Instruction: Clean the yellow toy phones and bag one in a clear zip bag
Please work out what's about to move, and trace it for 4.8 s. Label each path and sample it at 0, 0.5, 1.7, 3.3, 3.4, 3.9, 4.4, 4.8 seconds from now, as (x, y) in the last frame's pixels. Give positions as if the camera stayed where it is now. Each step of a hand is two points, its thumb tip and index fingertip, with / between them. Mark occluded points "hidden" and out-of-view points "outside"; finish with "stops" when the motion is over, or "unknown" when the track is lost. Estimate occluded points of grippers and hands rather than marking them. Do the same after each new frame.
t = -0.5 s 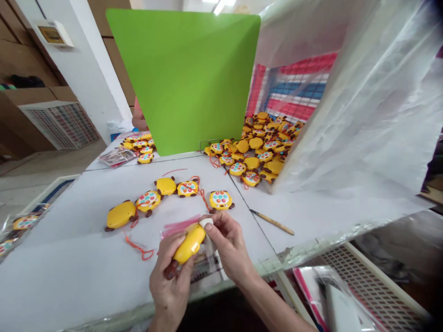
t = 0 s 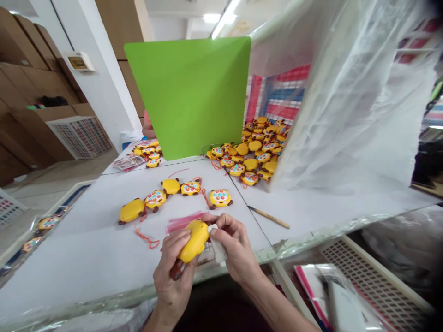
yellow toy phone: (194, 241) (193, 230) (204, 192) hidden hidden hidden (206, 232) (197, 235)
small white wiping cloth: (216, 242) (211, 223) (270, 203) stops
left hand: (194, 250)/(189, 239) (196, 234)/(191, 223) (187, 177)/(187, 181) unknown
right hand: (208, 231)/(217, 235) (206, 215)/(214, 218) (204, 185)/(210, 184) unknown

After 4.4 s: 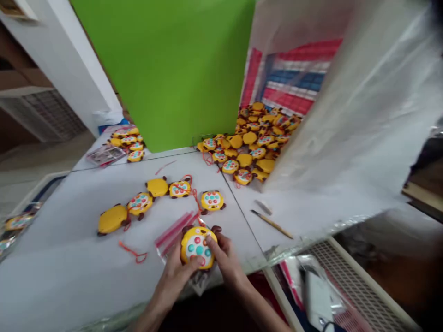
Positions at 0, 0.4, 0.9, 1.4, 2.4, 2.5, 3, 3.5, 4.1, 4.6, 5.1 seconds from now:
yellow toy phone: (199, 248) (190, 250) (193, 238) (159, 217) (167, 208) stops
yellow toy phone: (213, 200) (213, 200) (213, 200) (214, 200) (196, 220) (194, 222) (191, 231) (191, 234) (191, 198) (182, 185) (186, 189)
yellow toy phone: (113, 219) (113, 219) (113, 219) (113, 219) (113, 219) (113, 219) (113, 219) (113, 219) (117, 218) (147, 188) (148, 188)
yellow toy phone: (140, 203) (140, 203) (140, 203) (140, 203) (140, 203) (140, 203) (140, 203) (140, 203) (140, 203) (162, 177) (166, 176)
yellow toy phone: (180, 188) (180, 188) (180, 188) (180, 188) (180, 188) (180, 188) (180, 188) (180, 188) (180, 188) (182, 173) (186, 174)
left hand: (198, 248)/(191, 230) (185, 237)/(186, 232) (188, 236)/(184, 223) (161, 214)/(155, 211) (183, 214)/(186, 212) (181, 214)/(185, 211) (183, 222)/(183, 213) (186, 239)/(179, 214) (128, 220)/(111, 213) (158, 197)/(146, 186) (186, 251)/(177, 233)
right hand: (209, 234)/(207, 242) (202, 233)/(197, 241) (192, 230)/(193, 227) (203, 211)/(203, 203) (193, 210)/(194, 207) (192, 212)/(193, 213) (190, 214)/(189, 214) (185, 221)/(185, 222) (186, 190)/(190, 194) (181, 181)/(184, 183) (206, 249)/(205, 241)

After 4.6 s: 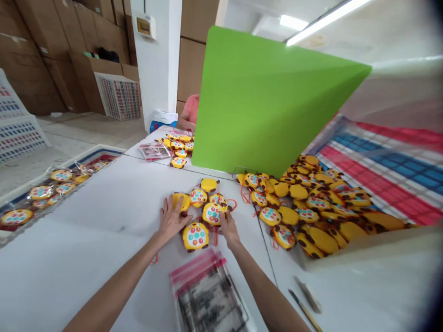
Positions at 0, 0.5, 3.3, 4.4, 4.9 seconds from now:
yellow toy phone: (270, 216) (270, 216) (256, 228) (233, 261) (234, 260)
small white wiping cloth: (308, 294) (308, 294) (308, 294) (310, 291) (233, 261)
stack of clear zip bags with pink strips: (208, 297) (204, 314) (217, 314) stops
left hand: (188, 218)/(181, 201) (200, 308)/(195, 274) (242, 240)/(238, 246) (237, 264)/(223, 243) (237, 269)/(233, 241)
right hand: (221, 214)/(219, 216) (228, 324)/(226, 307) (266, 230)/(257, 226) (310, 288)/(304, 282) (229, 258)/(229, 256)

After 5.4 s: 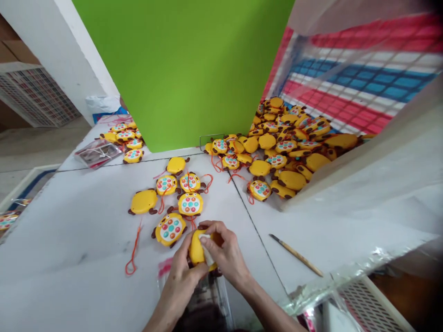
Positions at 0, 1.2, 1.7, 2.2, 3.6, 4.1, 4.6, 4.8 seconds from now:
yellow toy phone: (203, 249) (205, 245) (201, 252) (196, 249) (166, 201) stops
yellow toy phone: hidden hidden hidden hidden (282, 185) (256, 171) (207, 249) (207, 239)
small white wiping cloth: (207, 248) (269, 246) stops
left hand: (207, 258)/(200, 226) (184, 243)/(189, 233) (186, 243)/(185, 232) (200, 256)/(190, 238) unknown
right hand: (200, 237)/(202, 238) (212, 240)/(210, 231) (206, 246)/(201, 243) (204, 247)/(200, 237) (277, 173)/(284, 169) (263, 163)/(251, 171) (215, 228)/(210, 235) (225, 220)/(212, 223)

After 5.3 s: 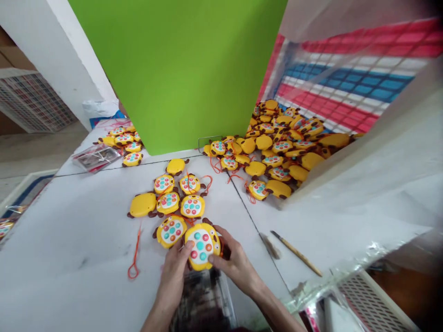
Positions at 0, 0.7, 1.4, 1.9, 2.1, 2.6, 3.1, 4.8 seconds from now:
yellow toy phone: (202, 246) (203, 252) (197, 254) (200, 253) (187, 240) (161, 183) stops
yellow toy phone: (278, 188) (278, 188) (278, 188) (278, 188) (278, 188) (279, 184) (224, 213) (188, 251)
left hand: (195, 240)/(194, 231) (208, 259)/(192, 232) (195, 244)/(193, 235) (200, 253)/(190, 237) (185, 236)/(179, 227) (178, 228)/(178, 224) (200, 235)/(206, 232) (182, 240)/(188, 241)
right hand: (210, 258)/(211, 227) (212, 245)/(214, 228) (213, 244)/(211, 227) (206, 251)/(205, 241) (230, 228)/(229, 218) (269, 180)/(270, 178) (236, 214)/(233, 206) (209, 250)/(205, 243)

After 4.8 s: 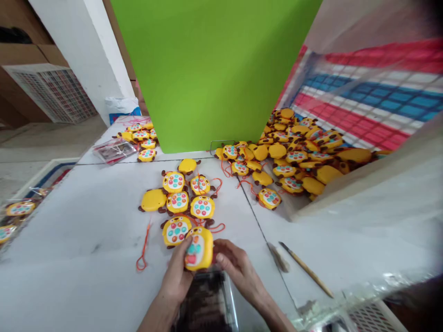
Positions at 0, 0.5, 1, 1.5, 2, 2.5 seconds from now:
yellow toy phone: (198, 249) (164, 249) (173, 199) (186, 207) stops
yellow toy phone: (269, 198) (266, 196) (267, 195) (237, 216) (210, 249) (213, 255)
left hand: (192, 238)/(197, 240) (182, 255)/(182, 254) (165, 206)/(178, 205) (201, 230)/(209, 230) (208, 240)/(199, 226) (209, 249)/(206, 234)
right hand: (219, 251)/(214, 244) (258, 202)/(265, 191) (266, 196)/(266, 191) (245, 224)/(238, 212) (220, 265)/(213, 245) (214, 262)/(219, 237)

